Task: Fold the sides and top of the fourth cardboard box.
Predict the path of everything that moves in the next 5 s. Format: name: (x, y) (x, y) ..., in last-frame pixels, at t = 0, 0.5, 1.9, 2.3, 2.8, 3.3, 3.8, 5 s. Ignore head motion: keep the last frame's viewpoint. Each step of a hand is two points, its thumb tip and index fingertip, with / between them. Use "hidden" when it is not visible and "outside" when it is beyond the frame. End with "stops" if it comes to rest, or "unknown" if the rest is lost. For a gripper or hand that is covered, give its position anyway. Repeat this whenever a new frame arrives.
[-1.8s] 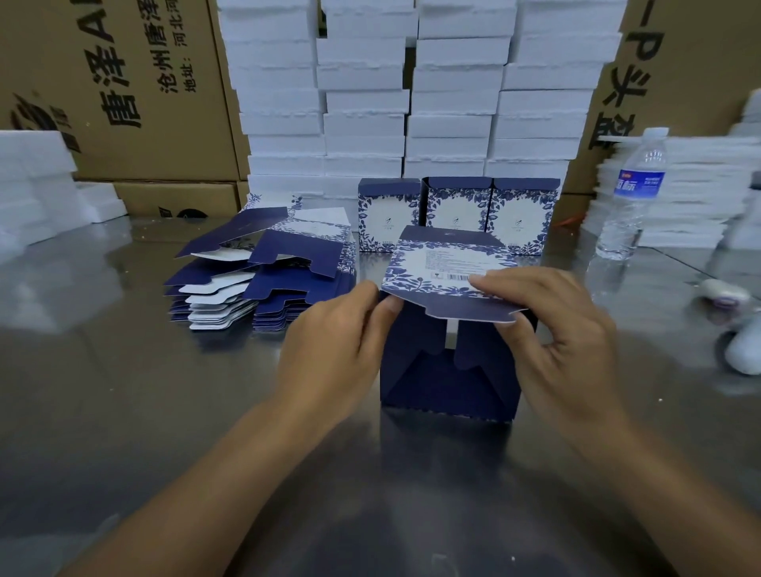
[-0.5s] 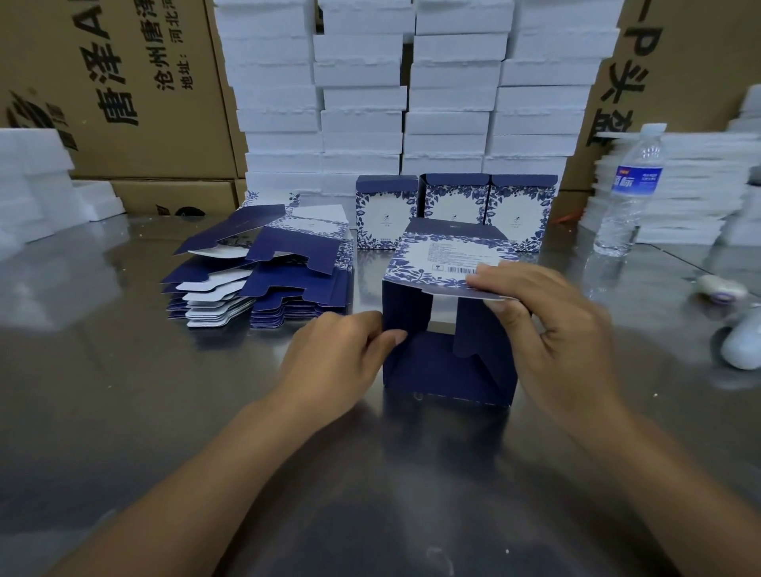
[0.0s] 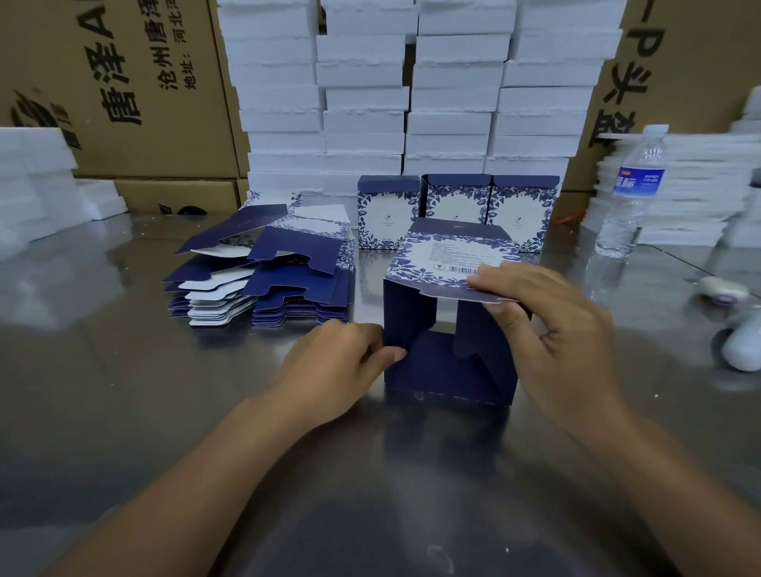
navy and white floral cardboard box: (449, 312) (451, 312) (458, 318) (437, 331) (438, 334) (435, 327) (437, 323) (436, 319)
left hand: (400, 343)/(365, 368) (401, 362)/(372, 380) (416, 299)/(388, 291) (431, 304)/(429, 291) (431, 300)/(425, 303) (406, 292)/(410, 283) (401, 287)/(397, 287) (404, 295)/(392, 259)
right hand: (493, 286)/(474, 274) (497, 285)/(476, 272) (467, 308)/(477, 279) (459, 305)/(452, 293) (455, 302)/(453, 303) (478, 298)/(467, 290) (481, 298)/(485, 274) (493, 288)/(478, 272)

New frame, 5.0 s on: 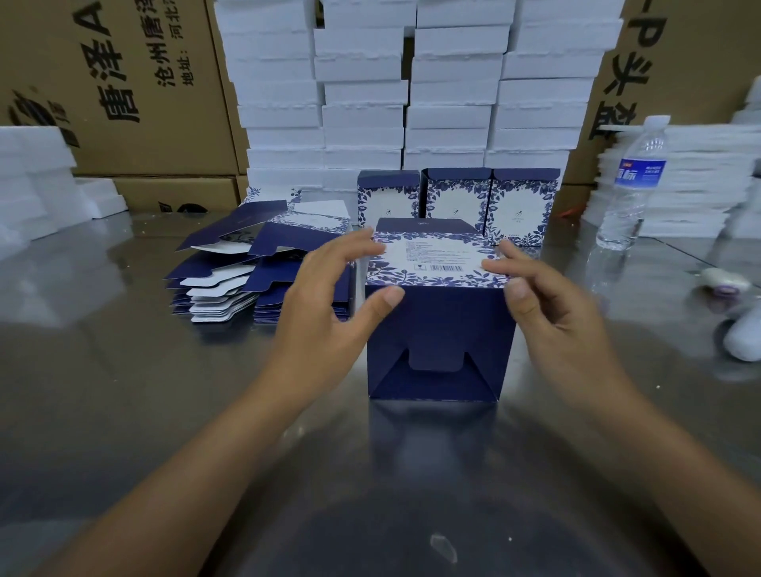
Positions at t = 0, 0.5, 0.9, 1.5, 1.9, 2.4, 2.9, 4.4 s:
navy and white floral cardboard box: (438, 312) (446, 314) (437, 293) (404, 270) (435, 250) (408, 229) (411, 246) (404, 234)
left hand: (405, 288)/(393, 253) (417, 313)/(393, 251) (375, 269)/(375, 231) (321, 265)/(356, 258) (316, 250)/(362, 250) (415, 267)/(334, 184) (336, 251)/(342, 251) (315, 215)/(338, 235)
right hand: (494, 280)/(479, 265) (462, 314)/(489, 255) (491, 277)/(521, 237) (492, 275)/(480, 288) (532, 256)/(530, 243) (451, 296)/(474, 282) (408, 334)/(415, 310) (388, 260)/(381, 256)

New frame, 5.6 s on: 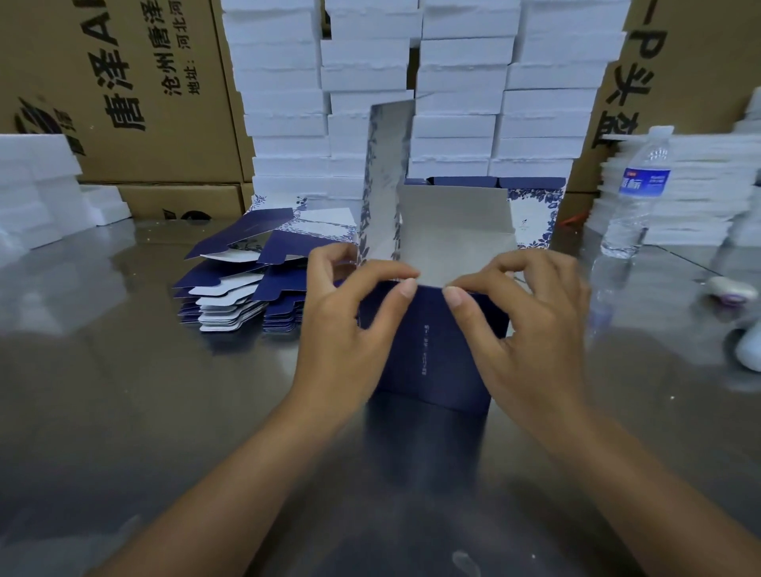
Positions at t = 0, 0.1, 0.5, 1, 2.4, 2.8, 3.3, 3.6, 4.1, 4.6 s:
navy and white floral cardboard box: (438, 307) (432, 317) (435, 324) (437, 332) (435, 353) (446, 365) (467, 375) (490, 390) (501, 397) (516, 404)
left hand: (410, 281)/(422, 267) (422, 289)/(435, 288) (417, 283)/(423, 303) (390, 269)/(395, 290) (346, 257)/(375, 246) (362, 263)/(395, 246) (379, 272)/(411, 255) (395, 279)/(429, 268) (407, 283)/(443, 271) (417, 293)/(452, 279)
right hand: (456, 278)/(451, 281) (448, 283)/(442, 292) (459, 283)/(460, 315) (486, 280)/(485, 325) (488, 282)/(541, 334) (513, 301)/(553, 334) (515, 300)/(519, 322) (521, 294)/(531, 322) (534, 286)/(526, 309) (548, 274)/(551, 292)

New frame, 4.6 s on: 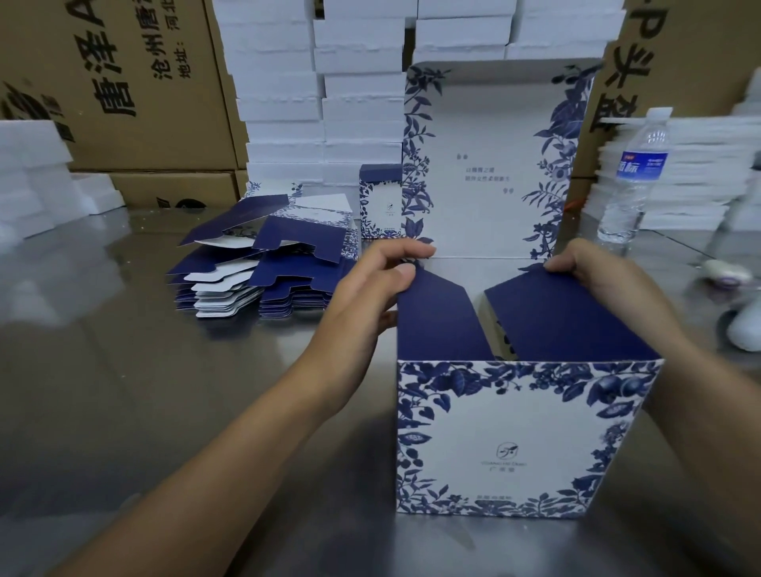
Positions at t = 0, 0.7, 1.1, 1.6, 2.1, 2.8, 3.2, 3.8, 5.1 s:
navy and white floral cardboard box: (509, 381) (506, 380) (474, 371) (480, 378) (472, 374) (467, 374) (466, 375) (469, 381) (456, 354)
left hand: (411, 271)/(446, 257) (408, 261)/(431, 252) (380, 247)/(397, 252) (391, 262)/(408, 243) (407, 260)/(427, 255) (414, 244)/(411, 267) (392, 239)/(384, 267) (423, 261)/(407, 251) (410, 294)/(436, 278)
right hand: (543, 253)/(546, 271) (538, 254)/(529, 258) (533, 227)/(488, 259) (493, 200)/(469, 228) (423, 248)/(431, 261) (457, 245)/(475, 264) (488, 241)/(499, 268) (498, 247)/(513, 267) (492, 299)/(496, 291)

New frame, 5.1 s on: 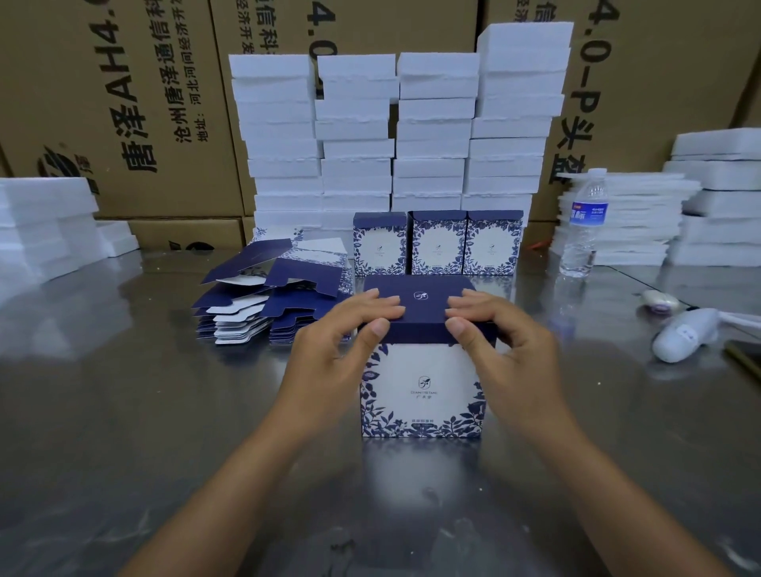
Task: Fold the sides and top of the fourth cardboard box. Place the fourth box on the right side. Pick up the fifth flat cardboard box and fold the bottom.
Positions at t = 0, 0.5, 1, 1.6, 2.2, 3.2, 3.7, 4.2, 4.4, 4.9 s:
navy and white floral cardboard box: (422, 357) (422, 356) (420, 355) (443, 321) hidden hidden (495, 187) stops
navy and white floral cardboard box: (287, 259) (287, 259) (287, 259) (287, 259) (287, 259) (287, 259) (303, 251) (323, 240) (334, 234) (420, 279)
left hand: (389, 316)/(407, 305) (377, 318)/(397, 297) (366, 312)/(395, 305) (422, 312)/(432, 291) unknown
right hand: (447, 319)/(447, 312) (477, 317)/(473, 312) (480, 315)/(471, 314) (393, 339)/(470, 275) unknown

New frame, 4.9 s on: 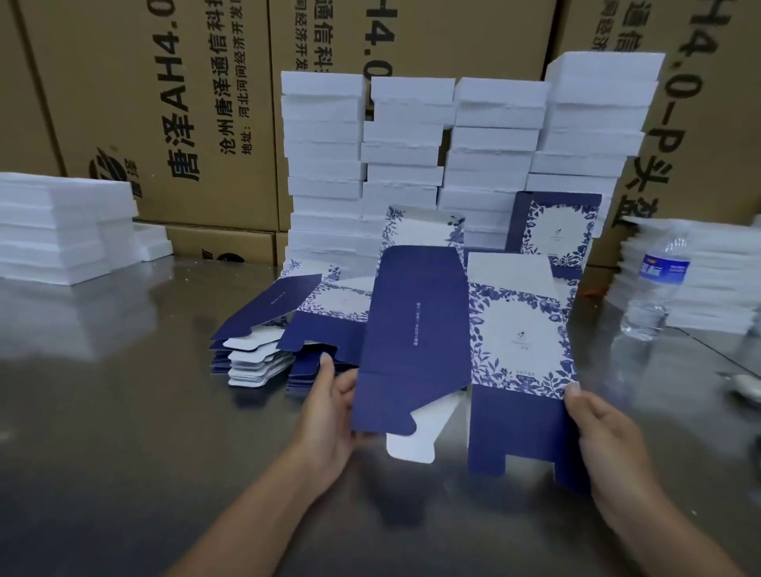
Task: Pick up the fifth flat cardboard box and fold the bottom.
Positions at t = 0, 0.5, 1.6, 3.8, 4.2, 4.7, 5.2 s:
navy and white floral cardboard box: (468, 345) (461, 374) (449, 402) (477, 432) (471, 441) (461, 453) (471, 450)
left hand: (338, 351)/(390, 373) (363, 372)/(362, 411) (353, 367)/(379, 389) (328, 349)/(351, 350) unknown
right hand: (563, 386)/(538, 405) (557, 398)/(542, 423) (549, 398)/(540, 430) (558, 392)/(534, 421) unknown

